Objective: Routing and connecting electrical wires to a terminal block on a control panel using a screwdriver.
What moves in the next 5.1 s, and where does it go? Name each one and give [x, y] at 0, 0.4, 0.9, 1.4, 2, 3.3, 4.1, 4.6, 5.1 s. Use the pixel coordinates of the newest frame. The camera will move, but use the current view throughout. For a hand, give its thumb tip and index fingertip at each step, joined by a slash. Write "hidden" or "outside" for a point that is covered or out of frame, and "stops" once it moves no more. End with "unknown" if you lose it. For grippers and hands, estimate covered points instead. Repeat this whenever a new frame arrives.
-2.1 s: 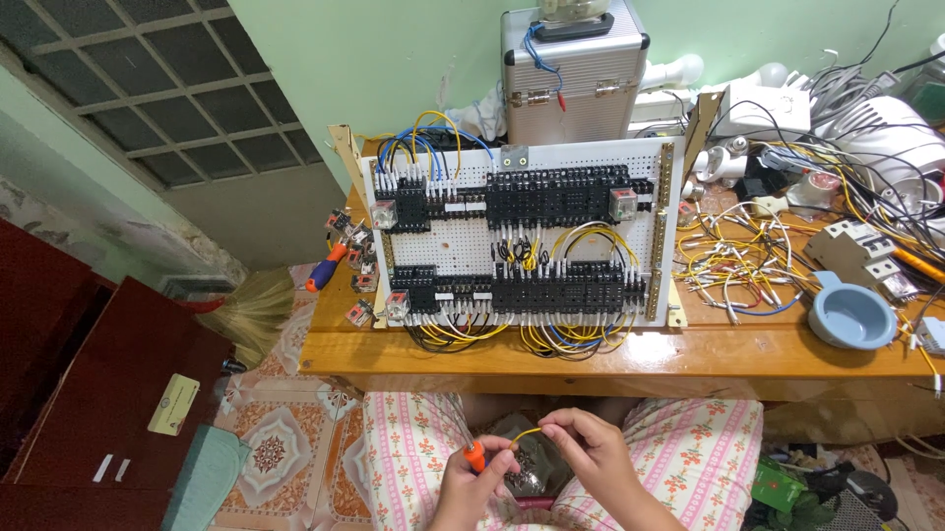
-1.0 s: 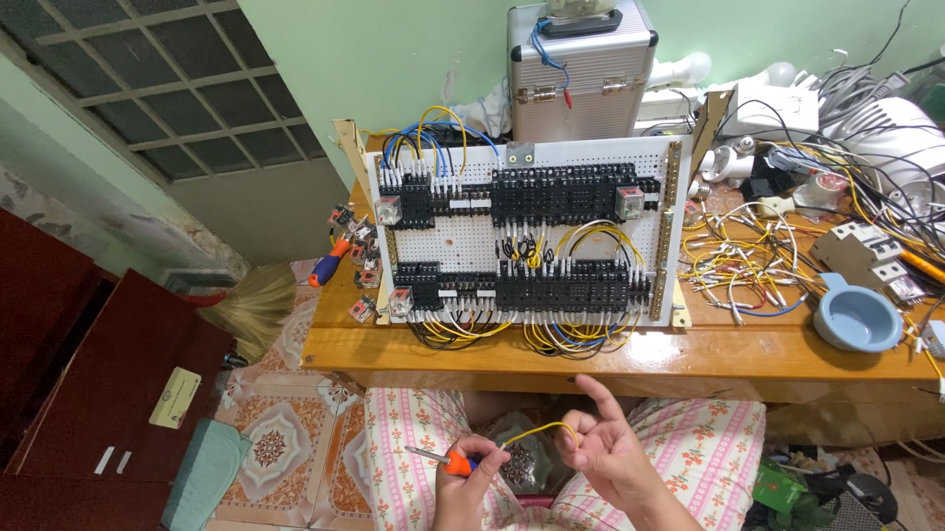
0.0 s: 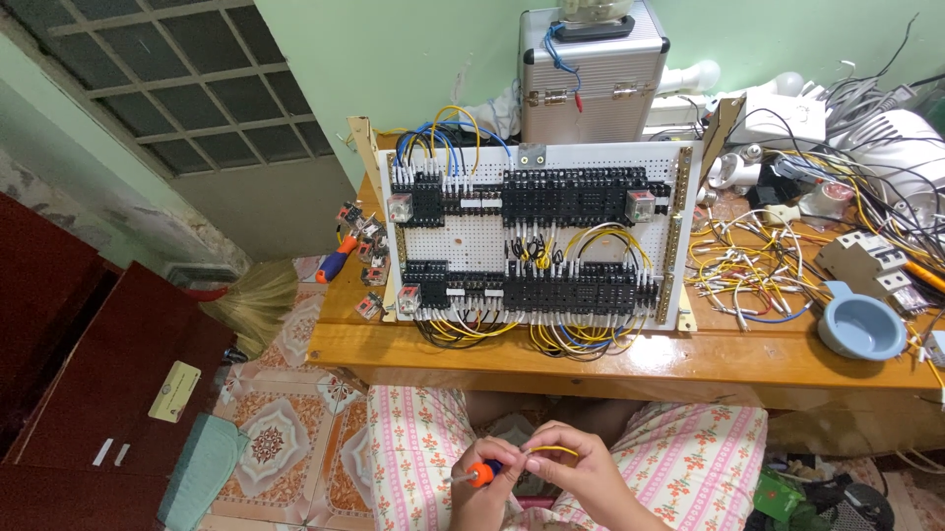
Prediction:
orange and blue screwdriver: [480, 473] [482, 470] [422, 396] [360, 242] [375, 199] [386, 202] [384, 211] [390, 204] [393, 205]
short yellow wire: [551, 448] [556, 441] [617, 339] [450, 135] [440, 138] [442, 145] [444, 138] [446, 139] [437, 145]
left hand: [523, 463]/[511, 465] [525, 459]/[512, 463] [430, 425]/[409, 379] [350, 244]/[321, 225] [384, 217]/[369, 202] [390, 228]/[392, 204] [390, 204]/[366, 187] [403, 213]/[373, 165] [404, 217]/[381, 187]
right hand: [531, 466]/[528, 456] [531, 453]/[526, 449] [582, 341]/[583, 335] [427, 155]/[423, 140] [422, 162]/[416, 145] [424, 167]/[419, 152] [421, 159]/[420, 151] [423, 165]/[418, 148] [420, 165]/[413, 156]

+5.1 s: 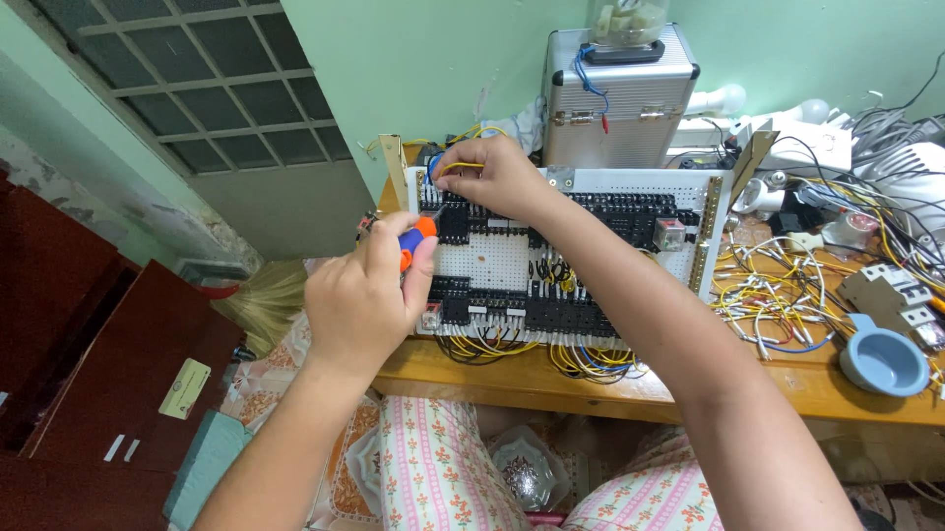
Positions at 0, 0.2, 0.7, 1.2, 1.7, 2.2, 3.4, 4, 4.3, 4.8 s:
left hand: [432, 243]/[411, 212] [423, 244]/[406, 194] [422, 241]/[406, 186] [421, 240]/[381, 174] [431, 238]/[378, 168] [423, 250]/[393, 194] [419, 249]/[380, 198] [424, 245]/[403, 199] [427, 250]/[406, 206] [432, 256]/[413, 200]

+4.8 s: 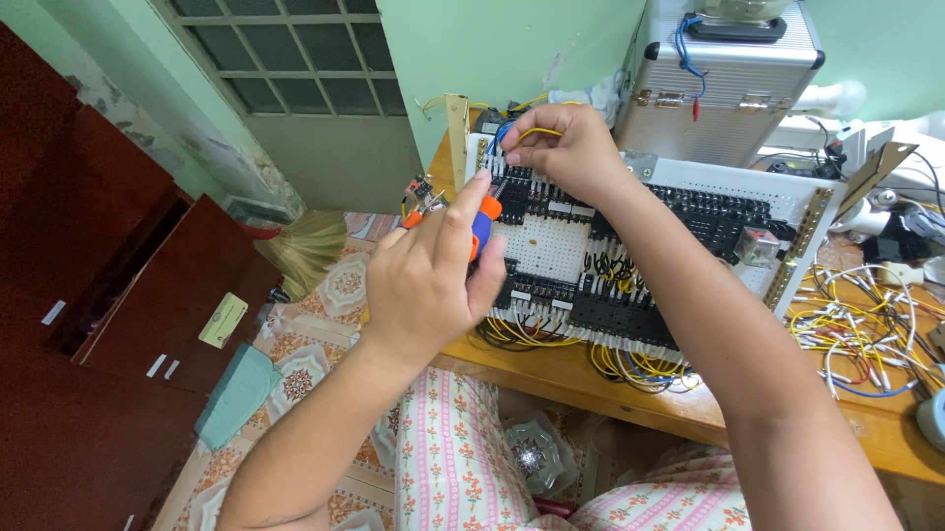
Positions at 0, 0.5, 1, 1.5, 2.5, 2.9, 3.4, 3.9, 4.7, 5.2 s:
orange and blue screwdriver: [489, 211] [488, 212] [493, 207] [495, 207] [489, 218] [492, 215] [488, 204] [488, 205] [493, 197] [492, 190]
left hand: [502, 234]/[492, 170] [493, 241]/[485, 177] [500, 231]/[484, 166] [501, 228]/[483, 171] [492, 229]/[474, 185] [497, 230]/[475, 180] [480, 212]/[461, 153] [485, 210]/[472, 147] [498, 199]/[476, 125] [490, 194]/[503, 128]

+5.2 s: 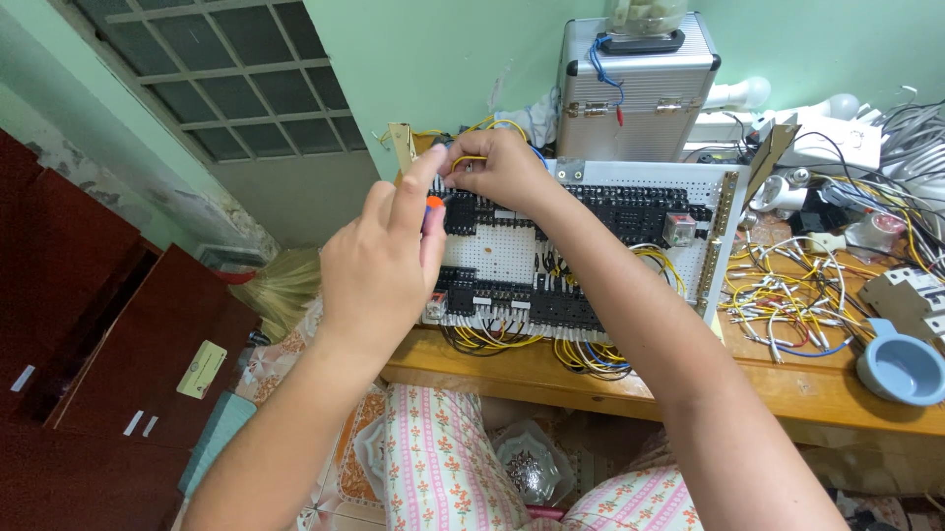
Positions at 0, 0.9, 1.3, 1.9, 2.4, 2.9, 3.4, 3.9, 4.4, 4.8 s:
orange and blue screwdriver: [433, 205] [438, 222] [449, 223] [493, 233] [497, 230] [508, 227] [517, 236] stops
short yellow wire: [468, 158] [472, 162] [504, 160] [493, 150] stops
left hand: [433, 209]/[433, 149] [432, 234]/[448, 179] [449, 240]/[451, 185] [496, 258]/[491, 225] [498, 261]/[503, 228] [521, 246]/[519, 231] [527, 253]/[524, 185] [507, 259]/[523, 194] [526, 256]/[516, 186] [520, 253]/[510, 188]
right hand: [455, 184]/[449, 175] [489, 160]/[487, 155] [550, 168]/[536, 174] [516, 181]/[525, 178] [513, 186]/[524, 184] [522, 191]/[524, 178] stops

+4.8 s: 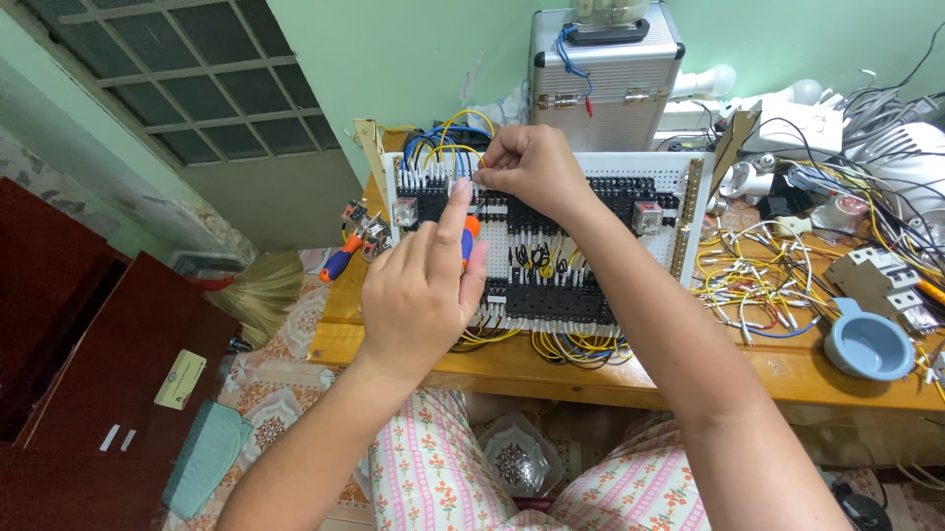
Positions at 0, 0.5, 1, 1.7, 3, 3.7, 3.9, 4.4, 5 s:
orange and blue screwdriver: [471, 227] [468, 229] [469, 233] [446, 242] [455, 243] stops
left hand: [481, 245]/[466, 180] [470, 242]/[462, 180] [471, 248]/[467, 189] [440, 253]/[429, 211] [449, 250]/[440, 210] [460, 248]/[457, 207] [461, 247]/[458, 206] [455, 245]/[451, 209] [454, 244]/[448, 208]

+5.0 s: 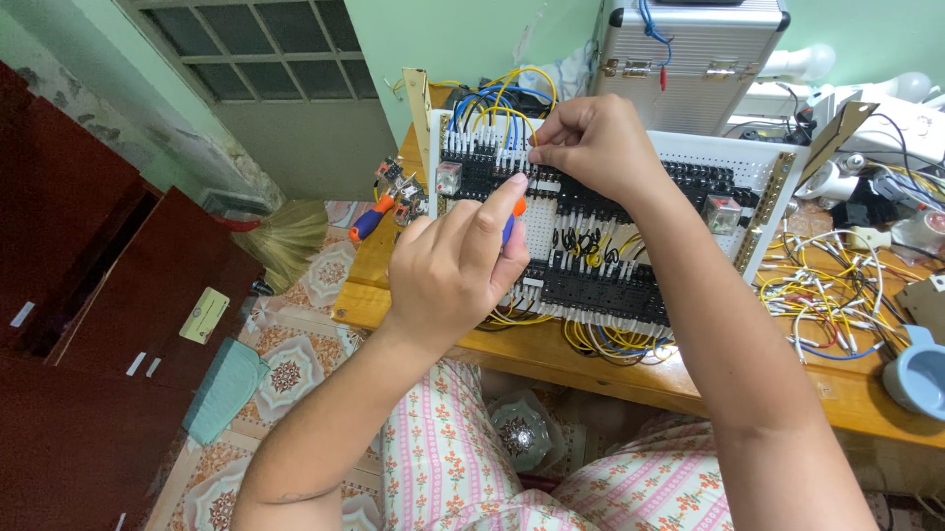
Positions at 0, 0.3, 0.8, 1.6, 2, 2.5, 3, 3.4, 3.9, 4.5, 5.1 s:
orange and blue screwdriver: [517, 208] [516, 213] [530, 202] [521, 208] [522, 209] [522, 207] [524, 234] [520, 231] [518, 231] [510, 205] [528, 202]
left hand: [509, 213]/[512, 173] [506, 218]/[514, 175] [547, 209]/[523, 153] [523, 230]/[501, 165] [519, 230]/[500, 164] [520, 231]/[510, 165] [527, 229]/[534, 184] [524, 223]/[521, 181] [522, 225]/[518, 184] [508, 214]/[488, 154] [530, 220]/[518, 155]

